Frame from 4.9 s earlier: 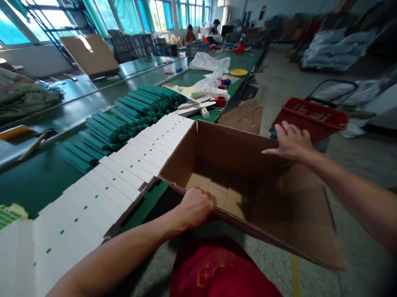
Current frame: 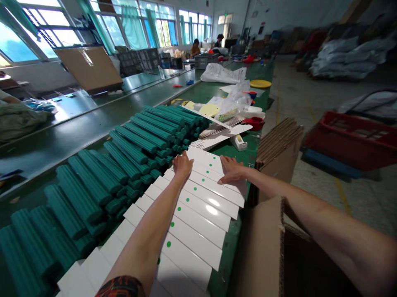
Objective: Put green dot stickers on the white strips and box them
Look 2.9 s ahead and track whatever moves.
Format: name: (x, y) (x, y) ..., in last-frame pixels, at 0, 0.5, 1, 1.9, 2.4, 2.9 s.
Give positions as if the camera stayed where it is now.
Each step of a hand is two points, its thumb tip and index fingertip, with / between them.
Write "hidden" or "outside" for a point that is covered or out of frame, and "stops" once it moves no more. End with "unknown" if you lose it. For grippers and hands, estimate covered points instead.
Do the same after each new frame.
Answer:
long white strip box with green dot: hidden (215, 159) (216, 158) (216, 157) (216, 157) (226, 152)
long white strip box with green dot: hidden (212, 165) (212, 165) (212, 165) (212, 165) (212, 173)
left hand: (192, 160)/(185, 154) (199, 171)/(188, 152) (200, 170)/(187, 155) (199, 169)/(185, 152) stops
right hand: (219, 184)/(219, 155) (221, 178)/(218, 157) (224, 176)/(219, 161) (224, 173)/(222, 155) (219, 171)/(219, 158) (230, 163)/(228, 147)

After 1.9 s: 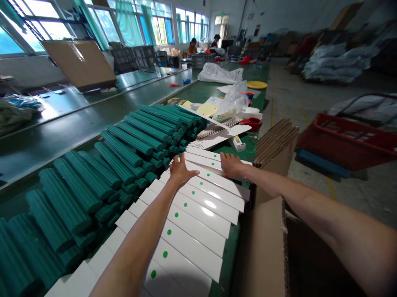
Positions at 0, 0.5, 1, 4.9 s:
long white strip box with green dot: (215, 158) (215, 158) (226, 154) hidden
long white strip box with green dot: (212, 165) (212, 165) (211, 175) outside
left hand: (198, 171)/(183, 153) (198, 168)/(188, 152) (197, 168)/(187, 152) outside
right hand: (224, 175)/(220, 156) (218, 173)/(218, 159) (230, 165)/(228, 148) unknown

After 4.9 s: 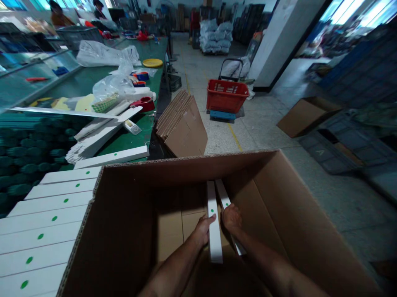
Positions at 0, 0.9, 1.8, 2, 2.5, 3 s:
long white strip box with green dot: hidden (229, 215) (230, 216) (232, 225) (239, 228) (242, 215)
long white strip box with green dot: (213, 220) (217, 218) (205, 218) (203, 219) (201, 216) (200, 217)
left hand: (217, 214)/(217, 215) (220, 212)/(219, 212) (210, 216)/(208, 217) (208, 217)/(206, 217) (204, 217)/(202, 214) (203, 216)/(201, 214)

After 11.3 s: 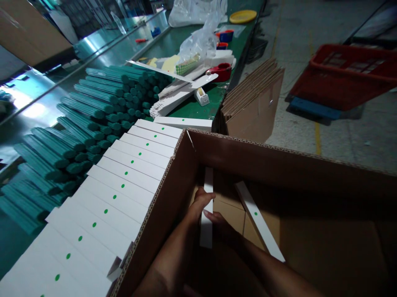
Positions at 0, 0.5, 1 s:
long white strip box with green dot: (208, 206) (202, 203) (201, 200)
left hand: (215, 194)/(210, 192) (210, 195)/(207, 189) (208, 221)/(198, 210)
right hand: (208, 213)/(202, 223) (206, 202)/(204, 201) unknown

